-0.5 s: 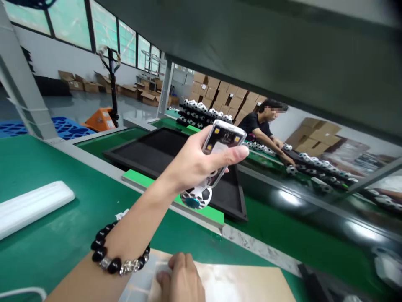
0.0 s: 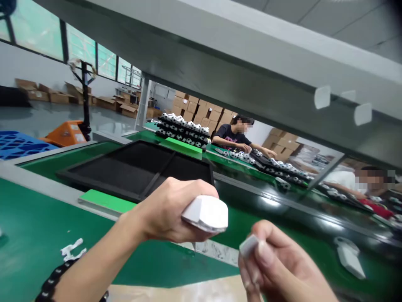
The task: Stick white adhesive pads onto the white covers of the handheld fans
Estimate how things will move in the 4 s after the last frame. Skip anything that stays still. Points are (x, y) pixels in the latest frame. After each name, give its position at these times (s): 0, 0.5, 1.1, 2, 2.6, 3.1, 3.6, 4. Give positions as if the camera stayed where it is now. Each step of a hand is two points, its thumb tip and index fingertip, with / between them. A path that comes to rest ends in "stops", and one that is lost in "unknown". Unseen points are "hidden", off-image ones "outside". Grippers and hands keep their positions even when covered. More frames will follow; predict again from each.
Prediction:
white soccer-ball handheld fan: (204, 211) (225, 248) (224, 248) (224, 249) (220, 241) (256, 211) (227, 212) (227, 212)
sheet of adhesive pads: (182, 292) (182, 292) (182, 292) (182, 292) (182, 292) (182, 292) (182, 292) outside
white adhesive pad: (249, 246) (247, 254) (244, 267) (242, 265) (223, 248) hidden hidden hidden
left hand: (216, 230)/(215, 205) (242, 257)/(237, 243) (238, 255)/(239, 244) (241, 257)/(236, 242) (231, 252)/(252, 209) (223, 242)/(232, 218) (235, 273)/(258, 257) (236, 229)/(232, 201)

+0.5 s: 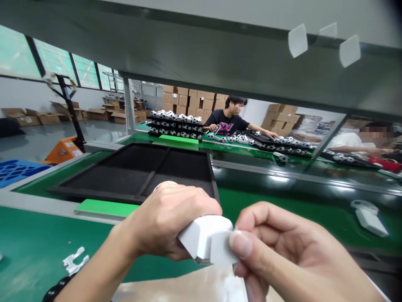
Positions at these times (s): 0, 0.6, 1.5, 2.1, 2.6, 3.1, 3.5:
white soccer-ball handheld fan: (198, 231) (196, 231) (196, 232) (193, 224) (250, 188) (220, 195) (220, 195)
sheet of adhesive pads: (188, 287) (188, 287) (188, 287) (188, 287) (188, 287) (188, 287) outside
white adhesive pad: (224, 233) (218, 247) (216, 245) (195, 231) hidden hidden hidden
left hand: (219, 236)/(218, 223) (216, 235)/(219, 223) (217, 237)/(216, 223) (209, 233)/(222, 184) (219, 224)/(227, 199) (234, 252)/(255, 232) (222, 209)/(217, 182)

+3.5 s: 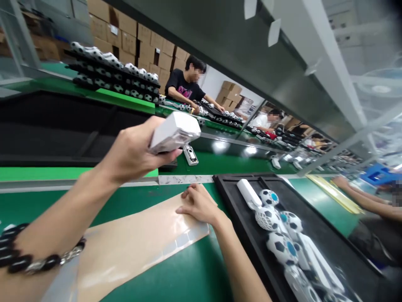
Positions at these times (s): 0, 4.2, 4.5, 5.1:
white soccer-ball handheld fan: hidden (166, 108) (181, 109) (181, 114)
sheet of adhesive pads: (138, 247) (106, 212) stops
white adhesive pad: hidden (210, 173) (203, 143) (194, 138)
left hand: (178, 147)/(174, 128) (190, 147)/(187, 125) (182, 144)/(194, 134) (181, 142)/(191, 132)
right hand: (179, 204)/(183, 196) (212, 168)/(213, 178) (220, 130)/(215, 142) (200, 124)/(205, 141)

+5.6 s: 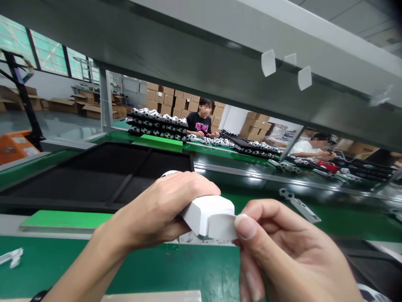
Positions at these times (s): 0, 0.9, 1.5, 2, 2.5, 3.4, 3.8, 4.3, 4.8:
white soccer-ball handheld fan: (202, 211) (201, 214) (202, 214) (199, 218) (209, 219) (310, 209) stops
white soccer-ball handheld fan: hidden hidden hidden hidden outside (283, 238) (188, 211) (192, 220) (197, 206)
white adhesive pad: (222, 226) (221, 229) (221, 229) (215, 230) (211, 222) hidden hidden hidden hidden
left hand: (206, 213)/(218, 203) (208, 219)/(219, 206) (209, 218)/(219, 205) (206, 221)/(224, 209) (212, 234)/(217, 175) (254, 241)/(240, 214) (197, 168)/(195, 176) (204, 176)/(203, 188) (220, 216)/(210, 196)

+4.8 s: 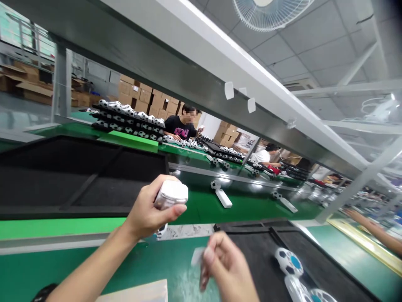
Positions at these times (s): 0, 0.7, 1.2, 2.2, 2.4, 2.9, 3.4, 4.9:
white soccer-ball handheld fan: (170, 198) (178, 217) (179, 217) (197, 202) (193, 215) (203, 206) stops
white soccer-ball handheld fan: (322, 297) (322, 297) (322, 297) (322, 297) (322, 297) (322, 297) (273, 276) (166, 209)
sheet of adhesive pads: (138, 294) (138, 294) (138, 294) (138, 294) (138, 294) (138, 294) (138, 294) (148, 285)
left hand: (188, 205)/(182, 191) (196, 233)/(191, 207) (197, 235)/(195, 208) (187, 219)/(197, 192) (189, 222)/(199, 204) (193, 222)/(198, 210) outside/(238, 261) (193, 190)/(181, 189)

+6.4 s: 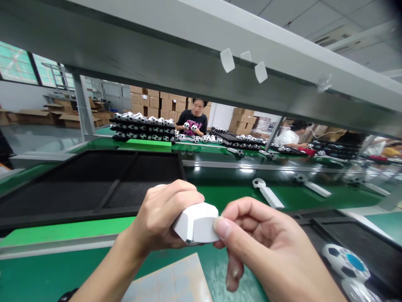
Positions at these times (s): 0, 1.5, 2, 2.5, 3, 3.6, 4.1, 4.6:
white soccer-ball handheld fan: (190, 221) (185, 240) (188, 235) (215, 214) (225, 200) stops
white soccer-ball handheld fan: (352, 277) (352, 277) (352, 277) (352, 277) outside (258, 296) (169, 205) (153, 222)
sheet of adhesive pads: (170, 283) (170, 283) (170, 283) (170, 283) (170, 283) (170, 283) (170, 283) (179, 279)
white adhesive pad: (205, 229) (190, 249) (190, 242) hidden hidden hidden hidden hidden
left hand: (216, 234)/(205, 207) (196, 228)/(200, 204) (212, 256)/(202, 202) (217, 212)/(214, 175) unknown
right hand: (209, 218)/(216, 234) (192, 226)/(179, 215) (173, 258)/(171, 234) (204, 209)/(210, 203) (305, 259)/(314, 249) (262, 219)/(254, 223) outside outside

